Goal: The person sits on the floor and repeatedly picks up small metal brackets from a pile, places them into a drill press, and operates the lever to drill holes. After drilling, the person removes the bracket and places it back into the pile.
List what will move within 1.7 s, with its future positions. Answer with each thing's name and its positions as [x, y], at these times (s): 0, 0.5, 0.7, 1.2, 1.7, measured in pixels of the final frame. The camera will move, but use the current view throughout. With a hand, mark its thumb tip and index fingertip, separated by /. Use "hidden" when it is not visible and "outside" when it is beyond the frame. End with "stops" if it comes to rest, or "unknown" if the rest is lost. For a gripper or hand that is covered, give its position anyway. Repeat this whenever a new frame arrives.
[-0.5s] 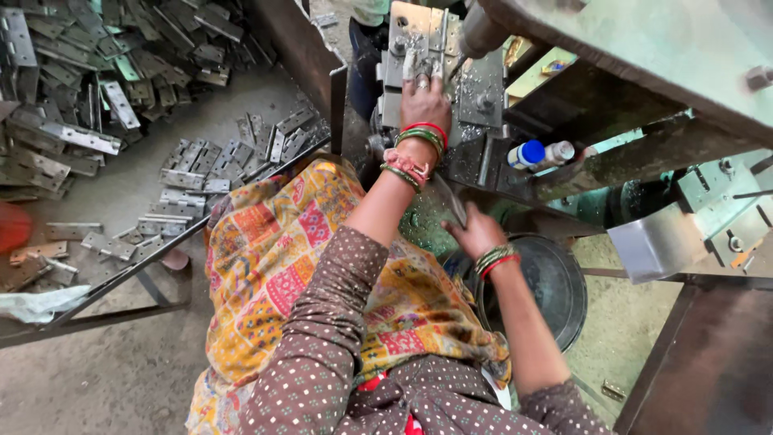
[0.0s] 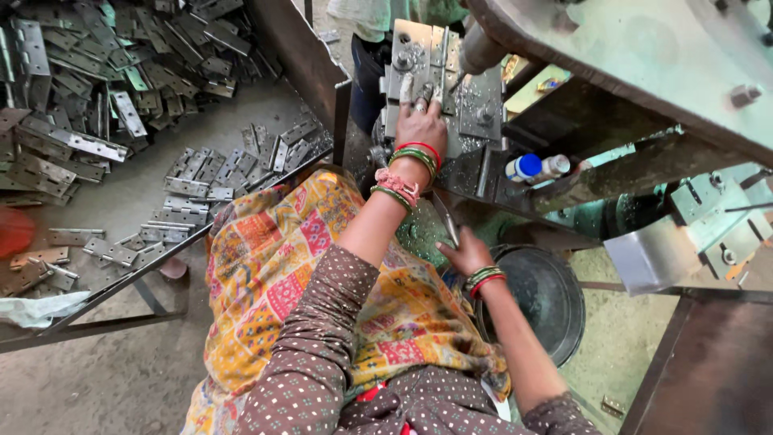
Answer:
small steel hinge: [440, 66] [439, 76] [442, 88] [457, 145] [430, 115]
metal drill press lever: [446, 221] [441, 222] [451, 217] [462, 209] [456, 205]
left hand: [439, 124]/[436, 124] [439, 112]/[438, 114] [438, 114]/[438, 114] [454, 152]/[454, 142] [442, 128]/[434, 108]
right hand: [439, 240]/[462, 225] [437, 248]/[451, 243] [448, 232]/[465, 226] [472, 206]/[489, 191] [467, 210]/[484, 192]

